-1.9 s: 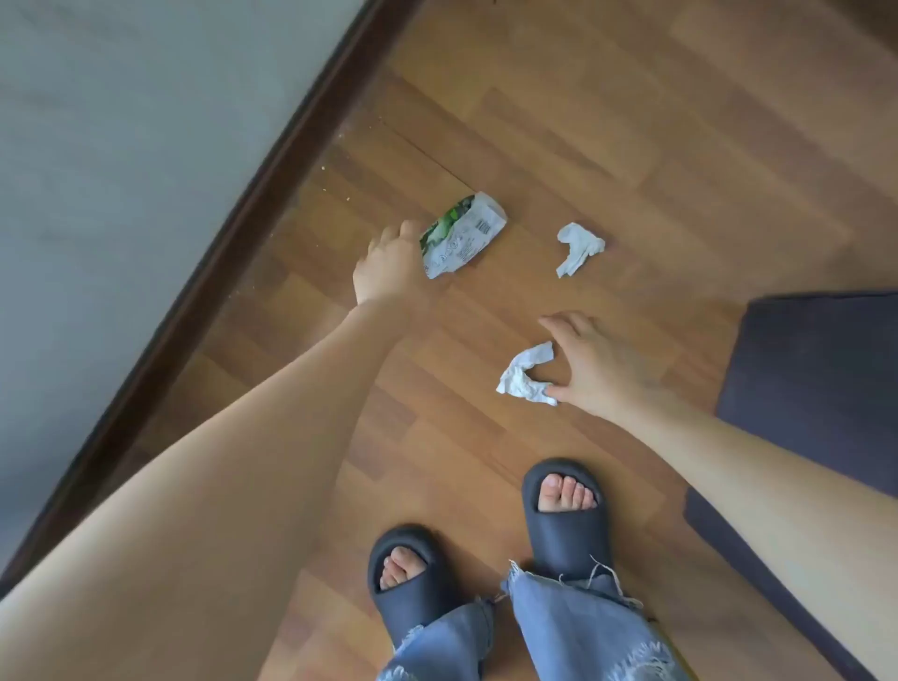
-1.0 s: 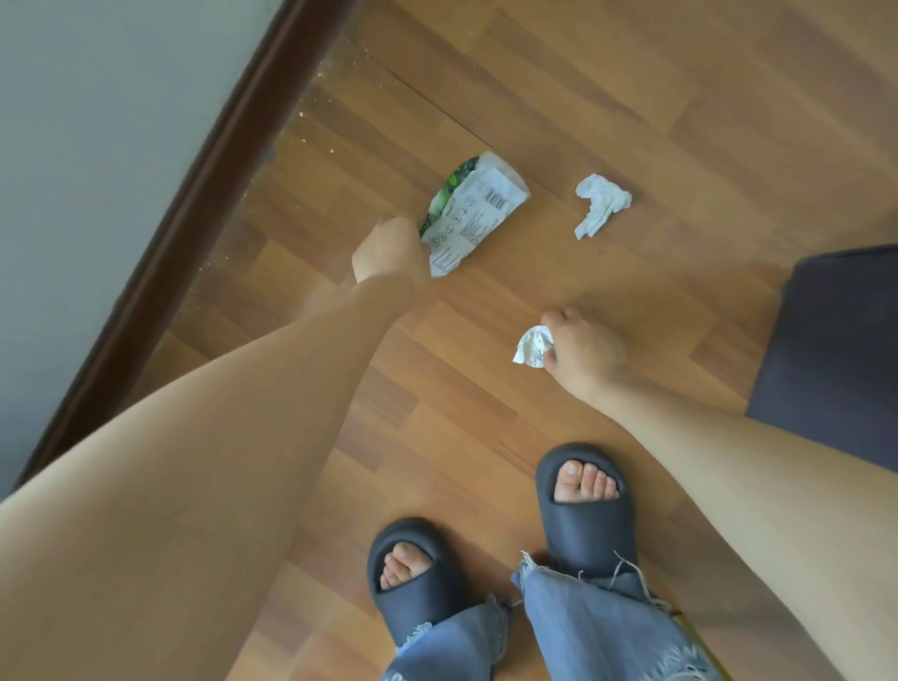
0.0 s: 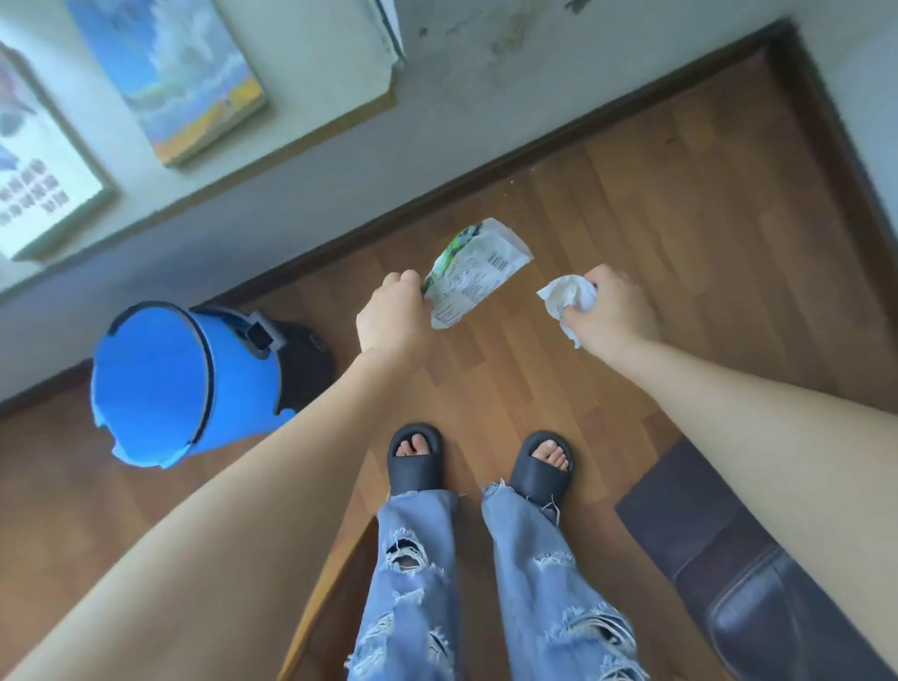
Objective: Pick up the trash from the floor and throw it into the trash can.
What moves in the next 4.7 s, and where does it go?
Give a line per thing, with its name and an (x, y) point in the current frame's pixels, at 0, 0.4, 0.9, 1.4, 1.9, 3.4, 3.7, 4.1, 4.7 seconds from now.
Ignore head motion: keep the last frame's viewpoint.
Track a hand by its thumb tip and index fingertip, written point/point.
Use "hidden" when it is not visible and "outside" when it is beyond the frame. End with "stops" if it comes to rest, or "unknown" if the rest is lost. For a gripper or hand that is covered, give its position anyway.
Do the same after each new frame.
green and white snack wrapper: (474, 271) (367, 304) (244, 330) (195, 371) (243, 360) stops
larger crumpled white tissue: (567, 299) (459, 306) (256, 335) (118, 389) (115, 392) hidden hidden hidden hidden
left hand: (418, 296)/(410, 297) (290, 362)/(283, 371) (114, 426)/(107, 443) (26, 484)/(31, 490) (64, 465)/(64, 464) (458, 313)/(454, 302) (584, 279)/(575, 261) (604, 290)/(598, 272) (591, 288)/(585, 274)
right hand: (577, 306)/(585, 291) (464, 308)/(475, 294) (257, 338)/(264, 322) (101, 394)/(118, 372) (130, 398)/(144, 365) (551, 324)/(533, 300) (644, 305)/(643, 277) (660, 313)/(674, 292) (629, 315)/(638, 295)

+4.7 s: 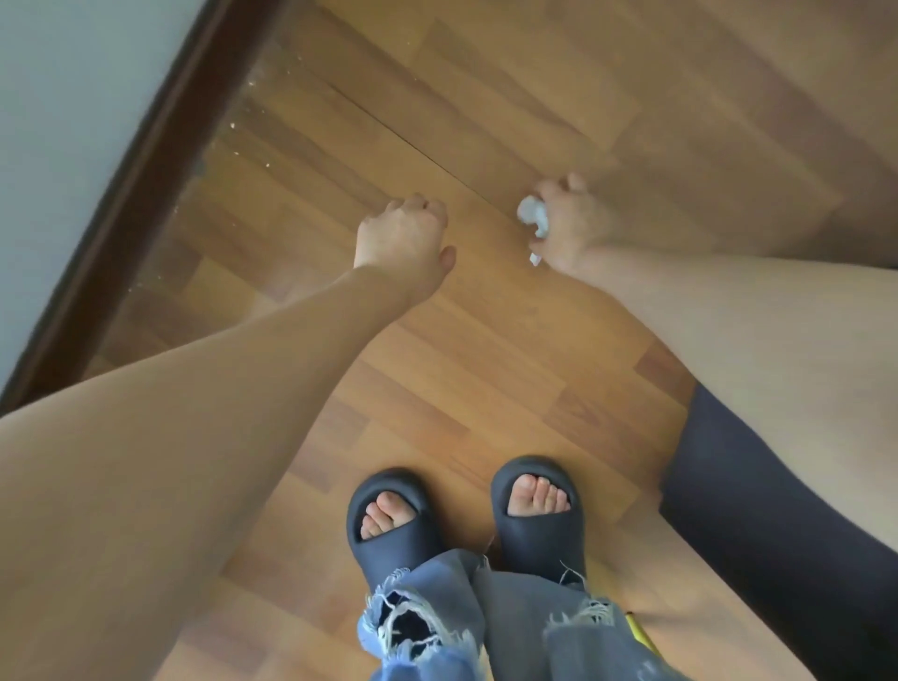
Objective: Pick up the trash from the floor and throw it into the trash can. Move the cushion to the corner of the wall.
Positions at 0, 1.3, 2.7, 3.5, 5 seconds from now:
small crumpled white tissue: (535, 219) (110, 351) outside hidden hidden
left hand: (451, 239)/(432, 219) outside outside unknown
right hand: (538, 241)/(537, 201) (123, 338)/(131, 288) outside unknown

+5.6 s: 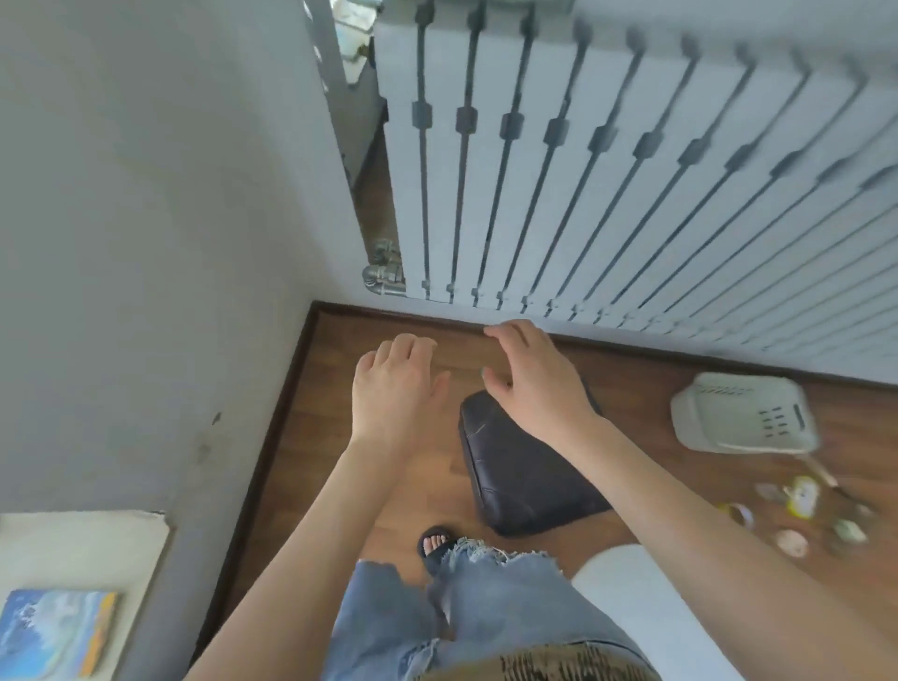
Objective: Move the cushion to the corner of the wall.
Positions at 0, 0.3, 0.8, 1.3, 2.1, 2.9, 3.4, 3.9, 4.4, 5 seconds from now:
dark leather cushion stool: (526, 466) (526, 466) (526, 466) (526, 466) (526, 466) (528, 464) (531, 465) (510, 466) (434, 420) (381, 373)
left hand: (438, 387)/(425, 362) (511, 371)/(505, 344) (546, 408)/(559, 384) (549, 431)/(573, 405) (523, 420)/(538, 395) (526, 413)/(521, 377) (529, 415)/(513, 381) (491, 411)/(473, 390) (397, 381)/(374, 368) (336, 348)/(306, 348)
right hand: (485, 364)/(487, 327) (559, 371)/(571, 337) (586, 433)/(613, 410) (581, 477)/(623, 470) (572, 479)/(583, 503) (565, 486)/(579, 525) (571, 475)/(580, 517) (546, 474)/(563, 503) (469, 407)/(490, 419) (407, 346)/(432, 351)

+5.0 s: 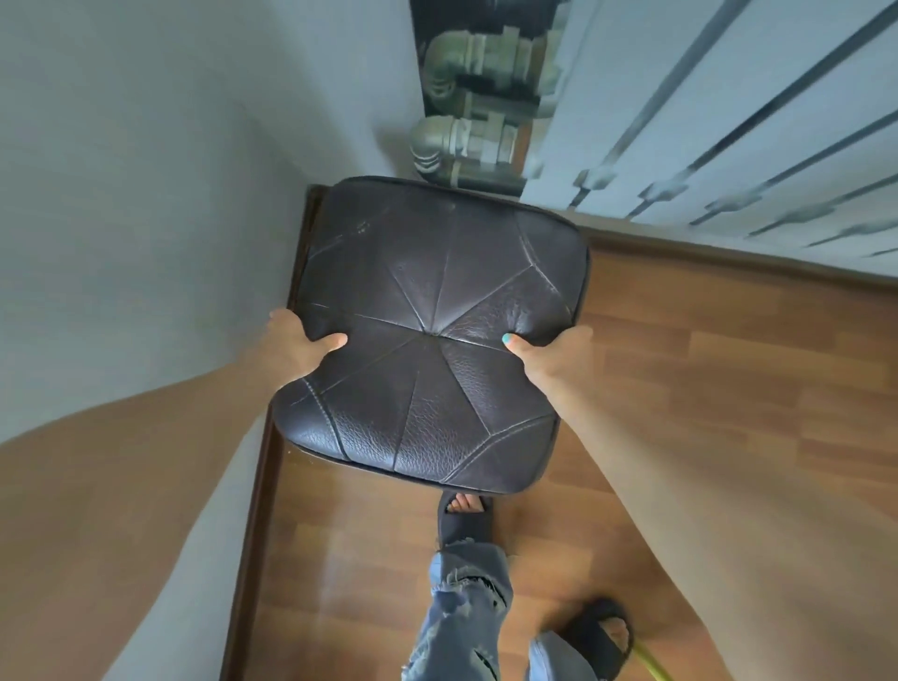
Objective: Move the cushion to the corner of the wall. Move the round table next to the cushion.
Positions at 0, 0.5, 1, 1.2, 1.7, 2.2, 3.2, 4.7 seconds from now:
dark leather cushion stool: (432, 334) (419, 321) (414, 313) stops
left hand: (348, 337)/(288, 330) (333, 322)/(274, 311) (459, 375)/(453, 344) (502, 456)/(513, 415) outside outside outside outside
right hand: (507, 335)/(558, 340) (489, 313)/(549, 319) (505, 411)/(530, 329) (562, 475)/(584, 386) outside outside outside outside

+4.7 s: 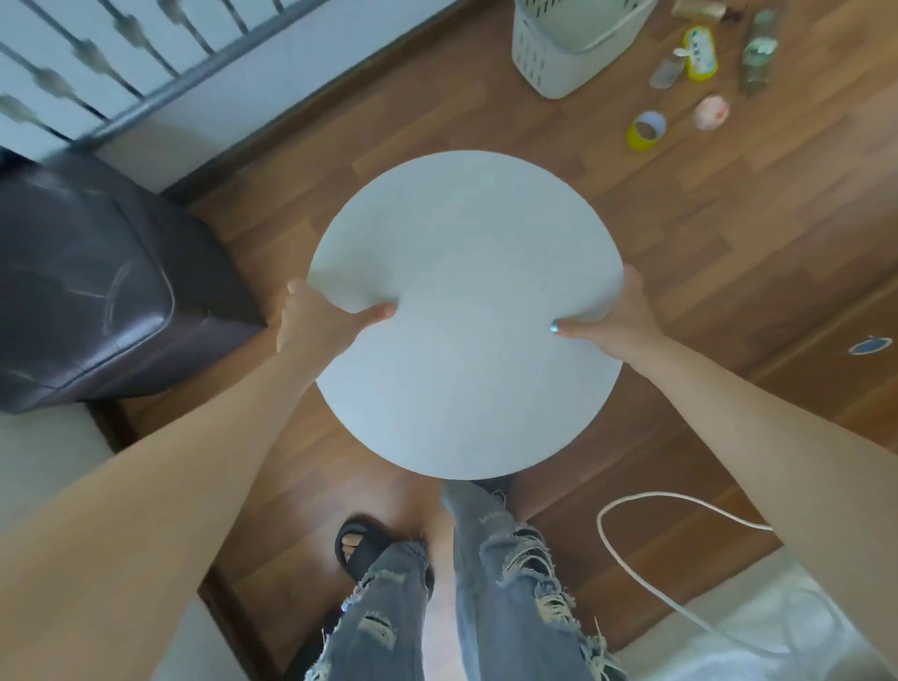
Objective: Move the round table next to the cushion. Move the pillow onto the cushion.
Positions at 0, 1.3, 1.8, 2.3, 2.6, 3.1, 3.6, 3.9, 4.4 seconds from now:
round white table: (466, 315) (118, 511) (106, 516) (100, 518) (86, 529) (10, 591) stops
left hand: (400, 302)/(313, 282) (14, 574)/outside (14, 573)/outside (14, 572)/outside (27, 584)/outside outside unknown
right hand: (547, 328)/(602, 267) (190, 461)/(206, 385) (155, 470)/(186, 383) (148, 473)/(173, 389) (160, 488)/(162, 394) outside unknown

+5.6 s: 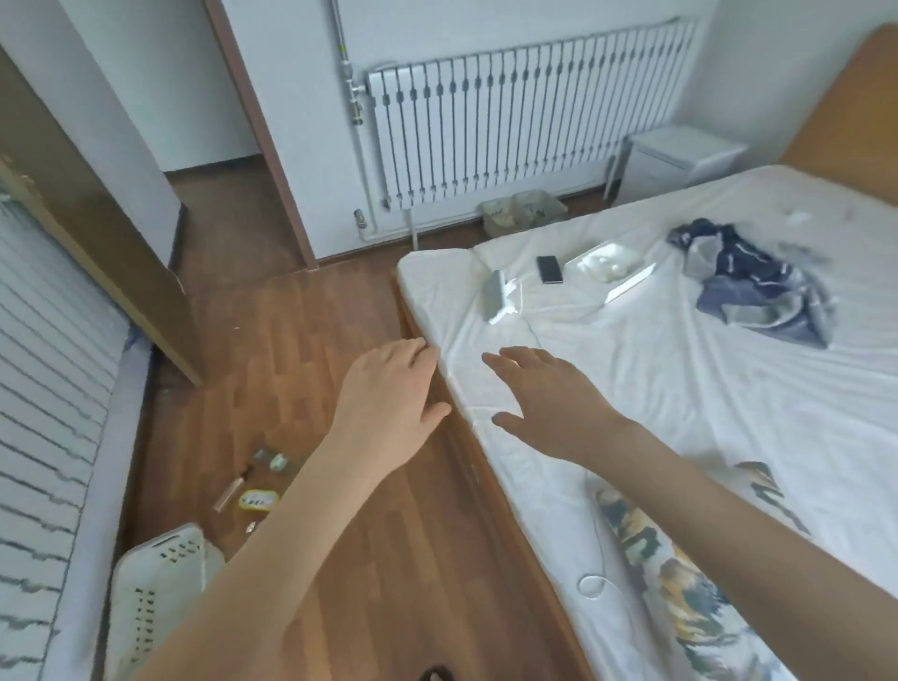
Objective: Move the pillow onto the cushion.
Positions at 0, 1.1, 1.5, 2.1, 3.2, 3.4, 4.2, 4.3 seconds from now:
floral pillow: (709, 583) (709, 583) (709, 583) (709, 583) (724, 594) (740, 581) (737, 437) (714, 423)
left hand: (449, 402)/(435, 346) (757, 384)/(763, 343) (783, 439)/(793, 407) (718, 495)/(710, 457) (722, 517)/(687, 482) (728, 501)/(685, 476) (690, 369)/(641, 358) (666, 359)/(619, 351)
right hand: (493, 406)/(484, 344) (810, 408)/(834, 361) (854, 480)/outside (808, 592)/(894, 633) (796, 624)/outside (823, 611)/(879, 677) (830, 448)/outside (804, 428)/(869, 460)

